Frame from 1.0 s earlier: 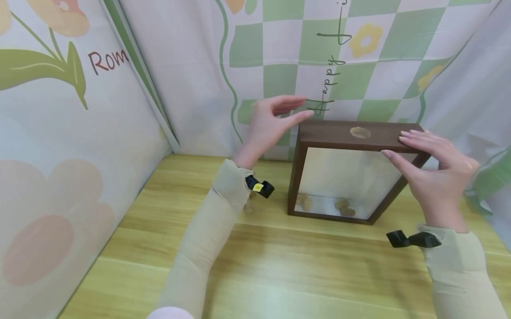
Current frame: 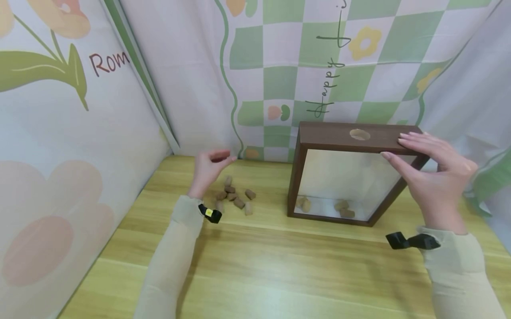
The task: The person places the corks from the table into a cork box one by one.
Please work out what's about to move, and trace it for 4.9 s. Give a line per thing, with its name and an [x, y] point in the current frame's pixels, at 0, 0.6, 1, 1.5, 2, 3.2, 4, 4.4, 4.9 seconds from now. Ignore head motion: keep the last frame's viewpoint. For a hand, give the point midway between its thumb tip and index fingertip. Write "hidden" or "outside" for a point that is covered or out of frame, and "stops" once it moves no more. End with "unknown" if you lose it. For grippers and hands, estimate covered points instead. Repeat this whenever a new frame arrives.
pale beige cork: [228, 181] [228, 181] [229, 181] [229, 181] [228, 180] [238, 160] [260, 150] [273, 136] [302, 113]
left hand: [244, 154] [239, 174] [239, 179] [240, 179] [239, 177] [246, 161] [267, 150] [279, 136] [306, 114]

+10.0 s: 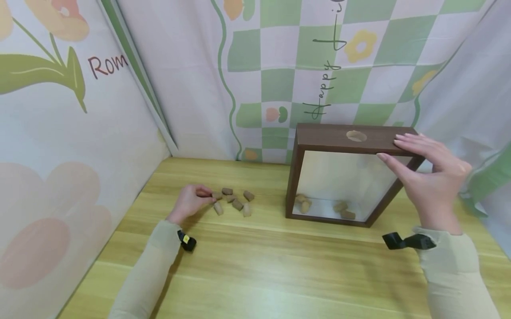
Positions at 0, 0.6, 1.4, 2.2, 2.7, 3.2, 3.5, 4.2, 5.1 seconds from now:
tan cork: [217, 195] [220, 189] [239, 175] [268, 150] [299, 135] [333, 122] [350, 116] hidden [314, 211]
left hand: [224, 197] [228, 190] [249, 176] [277, 150] [305, 134] [340, 121] [357, 114] [369, 121] [305, 114]

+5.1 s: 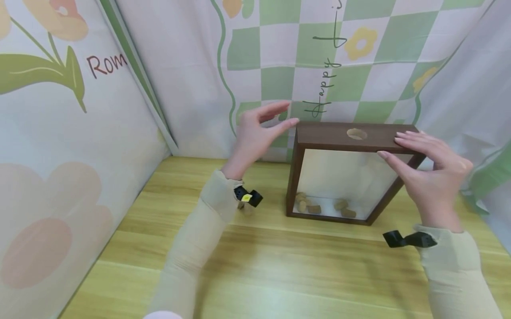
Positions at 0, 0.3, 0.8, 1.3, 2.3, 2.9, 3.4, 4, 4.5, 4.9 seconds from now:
light tan cork: [218, 207] [218, 207] [218, 207] [218, 207] [218, 207] [219, 207] [221, 201] [236, 177] [260, 155] [276, 136]
left hand: [305, 112] [267, 123] [240, 160] [230, 191] [232, 204] [233, 206] [233, 200] [249, 175] [271, 152] [285, 133]

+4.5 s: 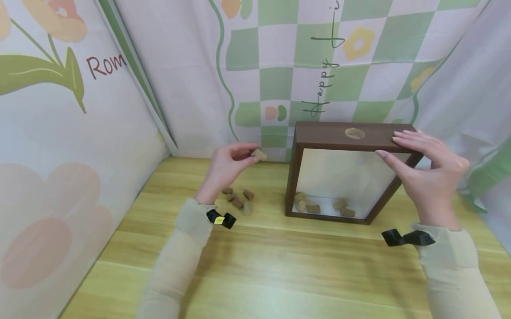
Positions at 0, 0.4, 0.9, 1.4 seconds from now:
light tan cork: [259, 155] [275, 136] [313, 123] [348, 113]
left hand: [270, 152] [284, 133] [320, 120] [356, 109]

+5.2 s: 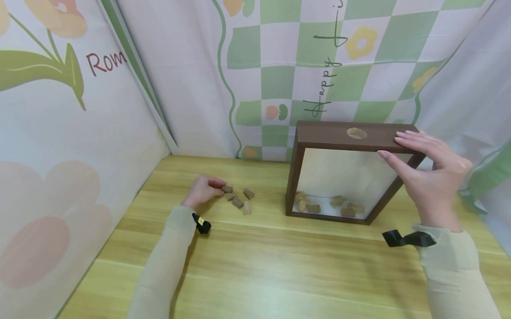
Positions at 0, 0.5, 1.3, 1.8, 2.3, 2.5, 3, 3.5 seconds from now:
brown cork: [227, 189] [228, 189] [225, 180] [230, 169] [249, 153] [258, 144] [281, 118] [321, 104]
left hand: [235, 189] [236, 189] [234, 182] [238, 169] [257, 153] [266, 142] [287, 120] [326, 102]

